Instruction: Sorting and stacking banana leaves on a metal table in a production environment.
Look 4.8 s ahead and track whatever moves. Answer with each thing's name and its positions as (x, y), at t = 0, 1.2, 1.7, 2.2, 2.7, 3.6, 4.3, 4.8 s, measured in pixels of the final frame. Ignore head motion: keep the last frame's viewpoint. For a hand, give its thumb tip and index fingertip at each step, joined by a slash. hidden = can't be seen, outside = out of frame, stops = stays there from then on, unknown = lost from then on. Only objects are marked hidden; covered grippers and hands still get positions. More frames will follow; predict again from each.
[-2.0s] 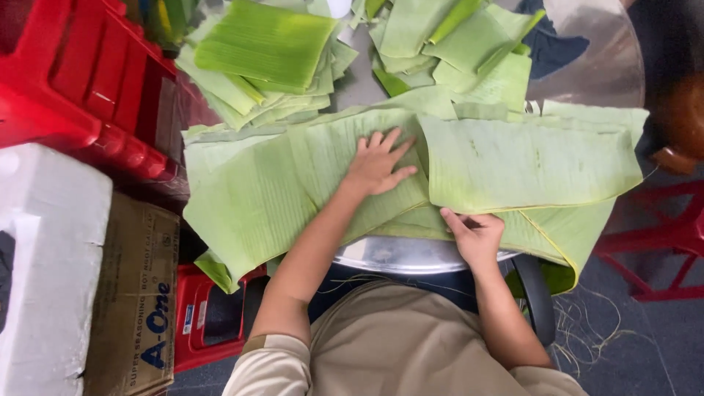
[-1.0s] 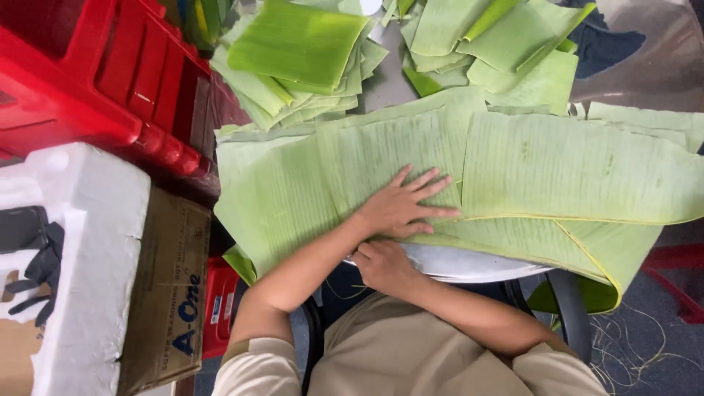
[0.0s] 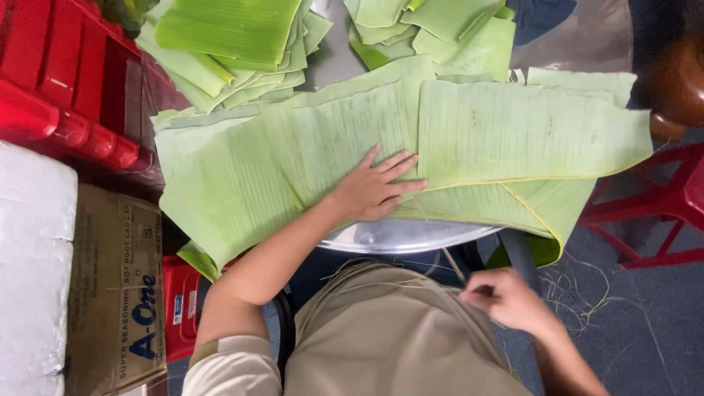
square pale banana leaf piece: (357, 137) (349, 136) (346, 137) (314, 102) outside (198, 39) stops
long pale banana leaf section: (526, 132) (526, 132) (526, 132) (537, 138) (526, 142) (526, 142) (522, 142) (439, 143)
left hand: (399, 197)/(427, 182) (393, 199)/(404, 189) (394, 202)/(412, 193) (329, 129)/(355, 102) (232, 21)/outside (274, 78)/(268, 55) (427, 169)/(429, 150) (344, 159)/(353, 137)
right hand: (458, 298)/(465, 305) (399, 194)/(405, 196) (408, 201)/(417, 200) (473, 170)/(477, 170) (434, 183)/(434, 185) (584, 199)/(601, 188) (455, 216)/(445, 210) (402, 231)/(400, 223)

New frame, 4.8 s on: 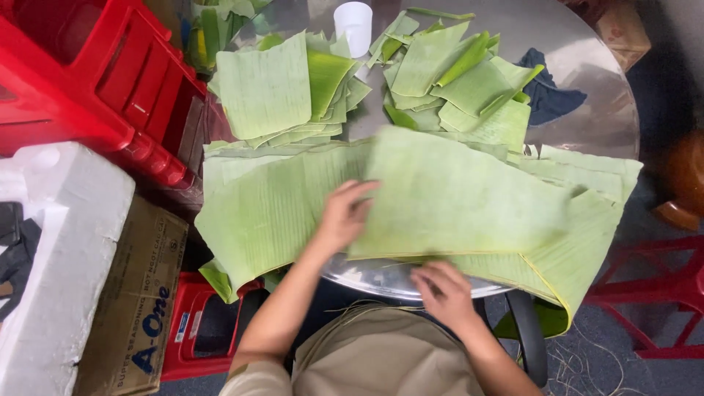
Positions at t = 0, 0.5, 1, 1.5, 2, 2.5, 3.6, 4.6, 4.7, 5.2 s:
long pale banana leaf section: (456, 200) (370, 186) (360, 187) (374, 188) (369, 189) (344, 218) (337, 214) (337, 207) (334, 210) (358, 208)
rounded banana leaf piece: hidden hidden hidden hidden (454, 137) (344, 181) (340, 176) (358, 168) (355, 167) (405, 178)
left hand: (369, 202)/(381, 185) (301, 211)/(309, 198) (361, 229)/(361, 207) (400, 237)/(407, 214) (410, 234)/(418, 208) (393, 249)/(397, 231) (389, 243)/(393, 222) (400, 238)/(399, 220) (400, 239)/(397, 222) (389, 190)/(382, 177)
right hand: (414, 277)/(412, 269) (437, 224)/(443, 206) (451, 177)/(469, 154) (459, 184)/(469, 176) (436, 202)/(448, 189) (393, 222)/(375, 200) (372, 211)/(368, 195) (403, 216)/(402, 213) (400, 217)/(398, 213) (447, 204)/(454, 213)

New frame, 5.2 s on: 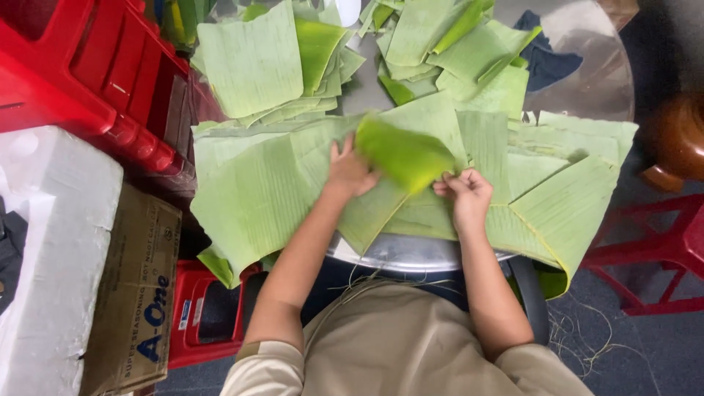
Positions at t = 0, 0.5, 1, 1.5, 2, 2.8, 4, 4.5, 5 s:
long pale banana leaf section: (357, 185) (366, 176) (356, 161) (358, 151) (355, 155) (356, 157) (346, 135) (348, 133) (358, 131)
rounded banana leaf piece: (405, 152) (489, 135) (482, 141) (482, 141) (482, 141) (490, 163) (371, 159) (367, 161) (364, 165)
long thin leaf rib strip: (385, 220) (385, 220) (366, 233) (375, 217) (436, 225) hidden (454, 289) (507, 295) (539, 299)
left hand: (390, 165)/(381, 152) (391, 163)/(385, 136) (423, 200)/(426, 184) (418, 189)/(428, 168) (419, 190)/(427, 168) (462, 162)/(443, 140) (425, 180)/(420, 150) (423, 188)/(419, 154) (382, 202)/(387, 190)
right hand: (448, 176)/(455, 185) (514, 165)/(511, 176) (356, 253)/(356, 253) (358, 240)/(358, 247) (451, 266)/(448, 267) (438, 268)/(434, 264) (464, 314)/(461, 316) unknown

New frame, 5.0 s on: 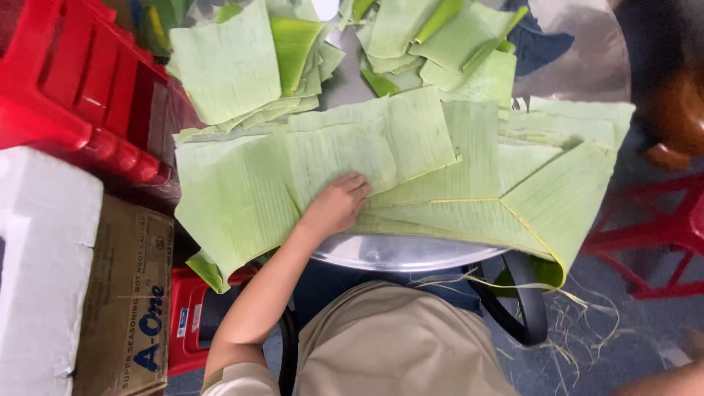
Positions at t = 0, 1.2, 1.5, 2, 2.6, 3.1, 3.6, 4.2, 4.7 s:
long pale banana leaf section: (330, 126) (330, 126) (328, 136) (356, 155) (370, 135) (366, 134) (352, 141) (345, 147) (317, 135)
rounded banana leaf piece: (341, 165) (330, 155) (323, 150) (364, 185) (370, 183) (368, 186) (353, 182) (346, 181) (332, 169)
long thin leaf rib strip: (539, 288) (515, 299) outside hidden hidden hidden hidden hidden hidden
left hand: (366, 200)/(371, 188) (348, 188)/(357, 180) (339, 178)/(348, 173) (380, 227)/(387, 218) (343, 205)/(307, 172) (319, 198)/(320, 197) (295, 199)/(299, 199) (296, 191)/(296, 184) (284, 194)/(282, 191)
right hand: (676, 322)/(681, 306) (548, 316)/(537, 314) outside (467, 229)/(458, 197) (427, 183)/(426, 172) (428, 187)/(427, 179) (419, 188)/(417, 179) (403, 186)/(401, 170) (384, 158)/(383, 147)

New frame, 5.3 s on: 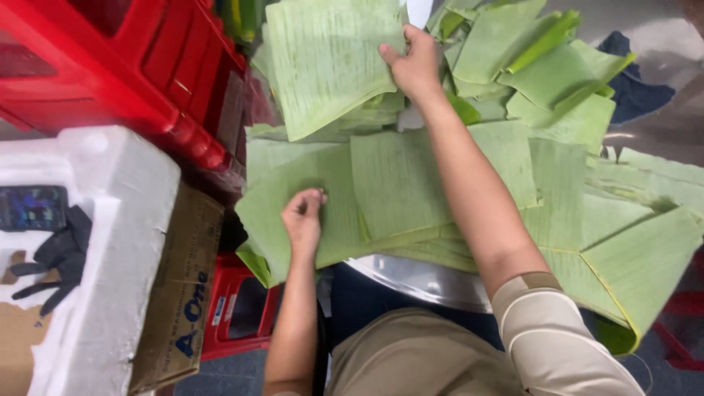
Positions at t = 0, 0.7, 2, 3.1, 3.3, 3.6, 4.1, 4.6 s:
long pale banana leaf section: (332, 61) (331, 84) stops
broad ribbed banana leaf section: (424, 181) (439, 179) (421, 184) (400, 189) (394, 189) (398, 191) (398, 188) (411, 189)
small rectangular banana leaf piece: hidden hidden hidden (476, 190) (493, 176) (528, 181) (526, 189) (525, 171)
left hand: (316, 193)/(322, 194) (351, 203)/(339, 189) (443, 246)/(449, 216) (465, 257)/(454, 223) (459, 214)/(446, 198) (440, 176)/(433, 152) (441, 184)/(439, 158) (415, 263)/(435, 234)
right hand: (381, 46)/(395, 51) (478, 152)/(497, 129) (500, 214)/(536, 172) (495, 221)/(521, 183) (515, 211)/(544, 181) (539, 207)/(556, 204) (548, 222)/(565, 210) (562, 196)/(570, 193)

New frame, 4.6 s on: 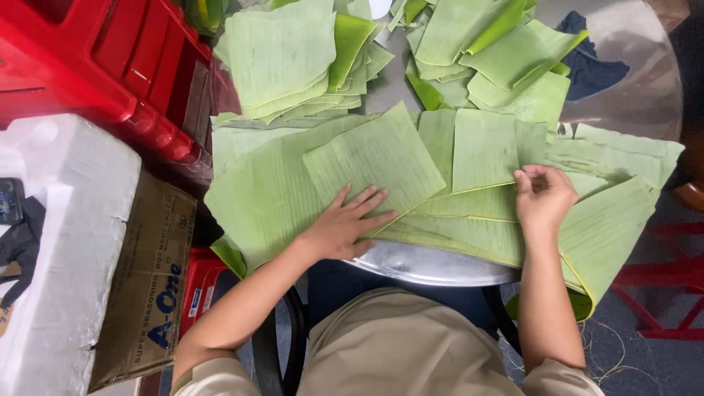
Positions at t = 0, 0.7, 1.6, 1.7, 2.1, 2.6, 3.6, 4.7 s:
broad ribbed banana leaf section: (374, 171) (373, 160) (376, 152) (377, 151) (377, 150) (377, 153) (375, 156) (371, 156)
left hand: (378, 242)/(397, 213) (377, 199)/(389, 178) (385, 198)/(400, 175) (385, 197)/(399, 175) (386, 200)/(399, 176) (389, 204)/(406, 189) (437, 211)/(449, 182) (423, 193)/(435, 189)
right hand: (520, 172)/(527, 168) (342, 249)/(348, 238) (337, 229)/(345, 227) (337, 232)/(345, 231) (337, 233)/(346, 233) (373, 248)/(378, 246) (464, 274)/(466, 274) (465, 199)/(463, 196)

